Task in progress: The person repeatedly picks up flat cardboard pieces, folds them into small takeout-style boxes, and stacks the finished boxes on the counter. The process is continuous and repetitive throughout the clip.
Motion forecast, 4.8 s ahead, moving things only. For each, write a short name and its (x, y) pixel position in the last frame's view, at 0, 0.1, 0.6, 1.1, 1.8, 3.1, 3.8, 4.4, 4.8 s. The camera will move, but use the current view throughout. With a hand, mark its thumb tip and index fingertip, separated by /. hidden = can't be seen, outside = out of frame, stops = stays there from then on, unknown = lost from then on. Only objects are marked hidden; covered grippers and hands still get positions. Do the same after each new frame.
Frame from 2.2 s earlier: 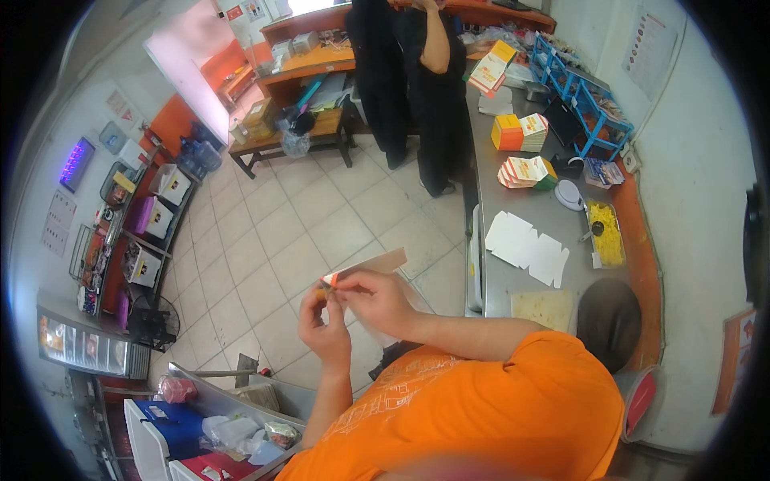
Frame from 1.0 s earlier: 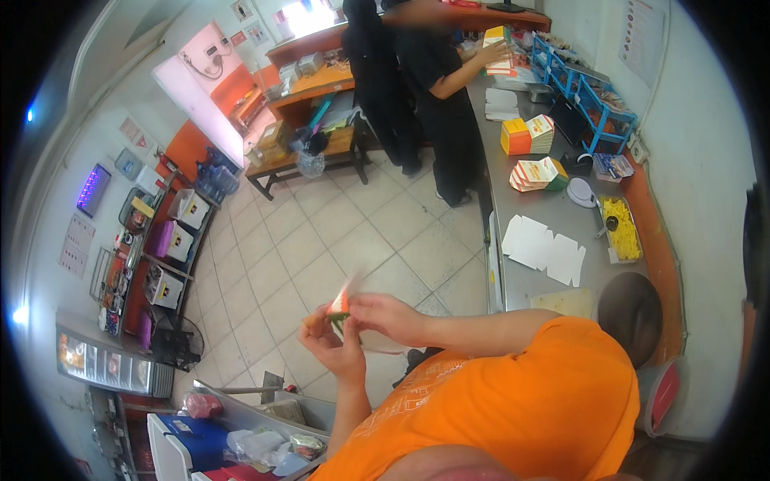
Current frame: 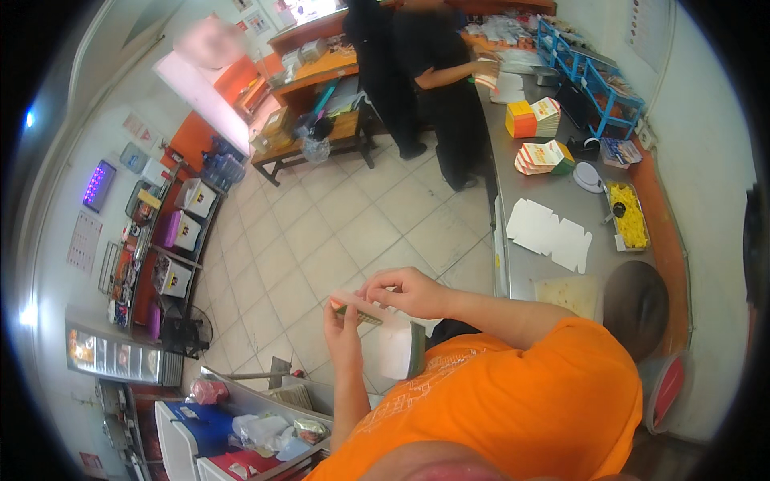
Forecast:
printed cardboard takeout box: (387, 329) (382, 332) (403, 310) (400, 315) (362, 319) (367, 282) (383, 265) (581, 143) (546, 162)
left hand: (353, 307)/(343, 294) (345, 306)/(336, 295) (367, 310)/(358, 285) (345, 304)/(332, 293) (340, 287)/(334, 280) (356, 295)/(362, 274) (359, 277)/(365, 271) (405, 262)/(400, 253) (360, 318)/(353, 319)
right hand: (371, 299)/(362, 298) (369, 300)/(361, 300) (384, 270)/(382, 273) (373, 278)/(372, 279) (369, 287)/(364, 283) (370, 291)/(360, 271) (395, 262)/(387, 268) (577, 162)/(578, 162) (550, 188)/(548, 175)

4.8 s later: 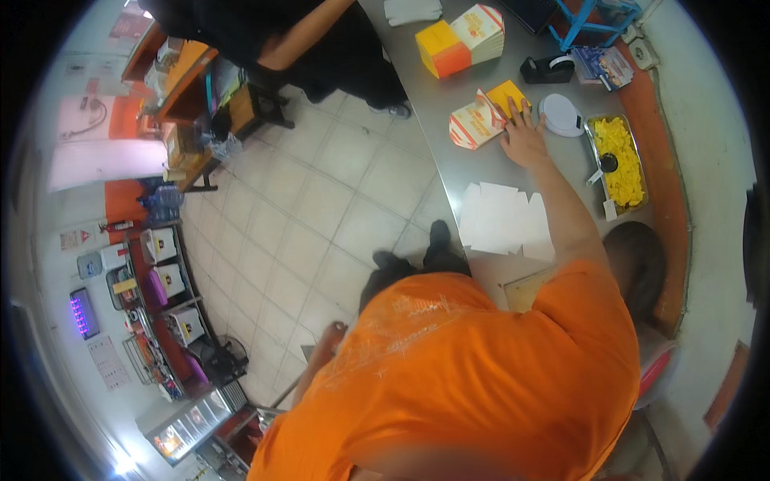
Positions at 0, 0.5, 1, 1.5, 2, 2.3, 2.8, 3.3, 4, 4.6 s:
printed cardboard takeout box: (507, 221) (507, 221) (516, 220) (516, 219) (508, 238) (425, 248) (288, 334) (325, 442) (340, 463) (339, 422)
left hand: (349, 326)/(344, 325) (430, 206)/(432, 194) (476, 213)/(457, 186) (476, 214)/(459, 179) (470, 205)/(485, 197) (377, 222)/(367, 198) (292, 315)/(287, 317) (338, 414)/(330, 415) (344, 433)/(338, 432) (347, 450)/(336, 458)
right hand: (508, 134)/(503, 113) (495, 129)/(495, 105) (486, 239)/(504, 218) (485, 239)/(504, 218) (518, 200)/(521, 179) (417, 199)/(415, 190) (299, 287)/(295, 284) (335, 414)/(330, 413) (342, 439)/(336, 439) (311, 387)/(305, 381)

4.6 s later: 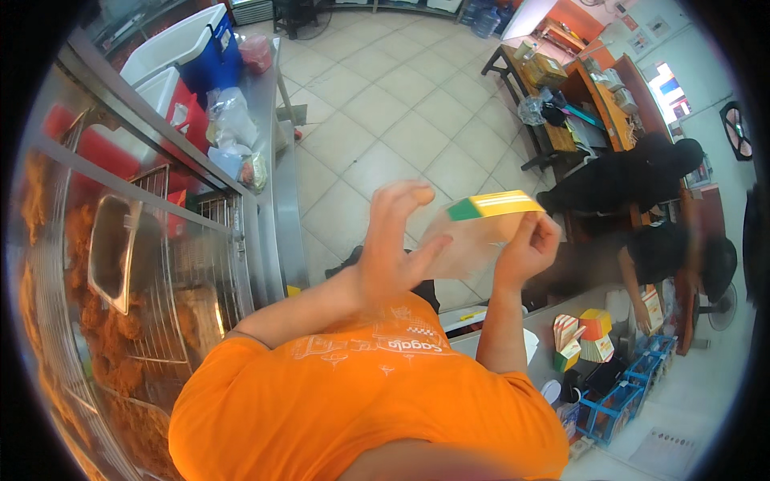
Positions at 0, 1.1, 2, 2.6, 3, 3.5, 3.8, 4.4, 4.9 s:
printed cardboard takeout box: (479, 228) (456, 224) (458, 218) (460, 212) (397, 186) (477, 199) (447, 231) (434, 222) (447, 234)
left hand: (428, 224)/(429, 206) (443, 230)/(437, 222) (430, 219)/(441, 218) (435, 228)/(437, 221) (341, 157)/(312, 139) (417, 245)/(442, 216) (416, 250)/(430, 240) (403, 201)/(407, 199) (413, 206)/(416, 205)
right hand: (522, 212)/(528, 208) (475, 222)/(477, 199) (446, 226)/(455, 201) (457, 223)/(459, 201) (469, 240)/(444, 203) (448, 217)/(439, 203) (457, 216)/(436, 220) (425, 215)/(425, 206) (419, 213)/(422, 214)

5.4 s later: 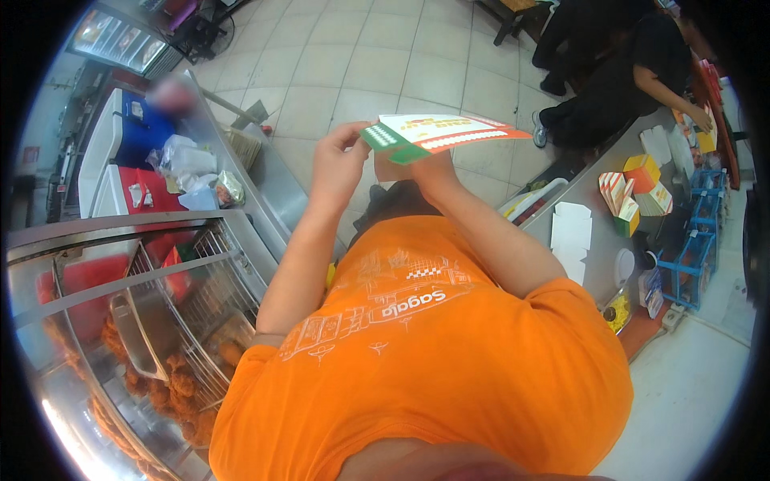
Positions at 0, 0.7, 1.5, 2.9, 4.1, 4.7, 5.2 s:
printed cardboard takeout box: (423, 139) (346, 108) (371, 94) (294, 155) (368, 169) (347, 184) (368, 160)
left hand: (372, 135)/(376, 129) (322, 126)/(315, 131) (395, 148)/(384, 132) (352, 155)/(345, 128) (335, 141)/(329, 126) (337, 139)/(345, 136) (349, 137)/(359, 128)
right hand: (393, 133)/(392, 125) (401, 131)/(415, 115) (411, 124)/(413, 123) (373, 132)/(372, 127) (390, 199)/(401, 197) (376, 148)/(359, 133) (387, 97)/(384, 74)

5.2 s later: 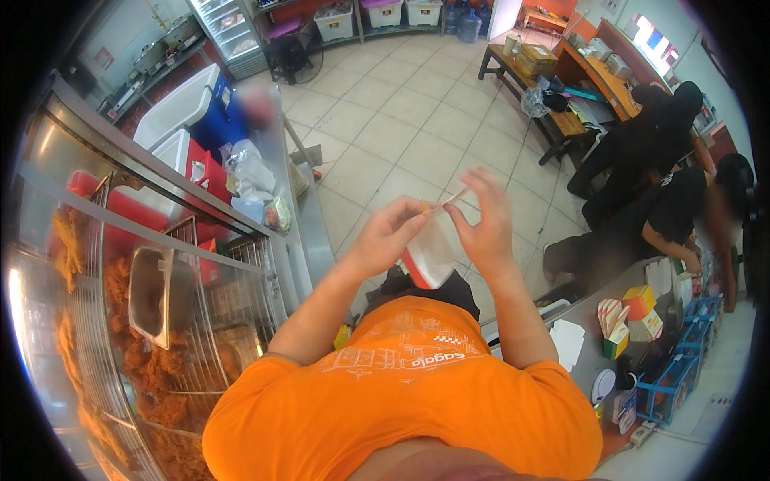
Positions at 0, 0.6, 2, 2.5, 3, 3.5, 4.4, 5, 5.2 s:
printed cardboard takeout box: (431, 243) (452, 245) (435, 202) (423, 240) (418, 246) (447, 272) (408, 239) stops
left hand: (423, 220)/(431, 216) (437, 234)/(440, 223) (427, 227)/(425, 204) (395, 208)/(399, 194) (393, 198)/(390, 182) (427, 237)/(436, 216) (399, 215)/(407, 198) (411, 218)/(417, 212) (418, 217)/(421, 211)
right hand: (461, 200)/(466, 182) (459, 208)/(460, 197) (437, 217)/(428, 205) (475, 213)/(478, 203) (465, 218)/(454, 218) (469, 218)/(463, 221) (438, 246)/(437, 237) (443, 248)/(443, 239) (438, 253)/(439, 244)

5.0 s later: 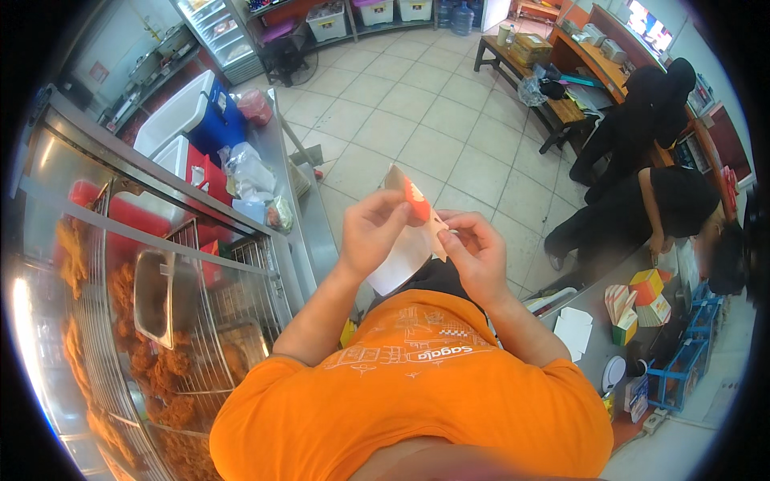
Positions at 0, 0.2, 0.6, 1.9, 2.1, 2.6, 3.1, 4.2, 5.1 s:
printed cardboard takeout box: (409, 231) (412, 228) (427, 221) (413, 175) (401, 186) (396, 192) (416, 180) (418, 209) (538, 206)
left hand: (408, 207)/(414, 201) (415, 207)/(418, 200) (425, 201)/(426, 196) (422, 183)/(414, 173) (435, 199)/(432, 192) (440, 210)/(440, 195) (427, 215)/(446, 202) (400, 200)/(403, 201) (528, 197)/(527, 195)
right hand: (441, 236)/(441, 227) (436, 241)/(437, 232) (455, 225)/(455, 219) (445, 203)/(446, 195) (455, 208)/(456, 200) (457, 219)/(457, 212) (445, 206)/(459, 169) (436, 211)/(422, 210) (548, 225)/(533, 217)

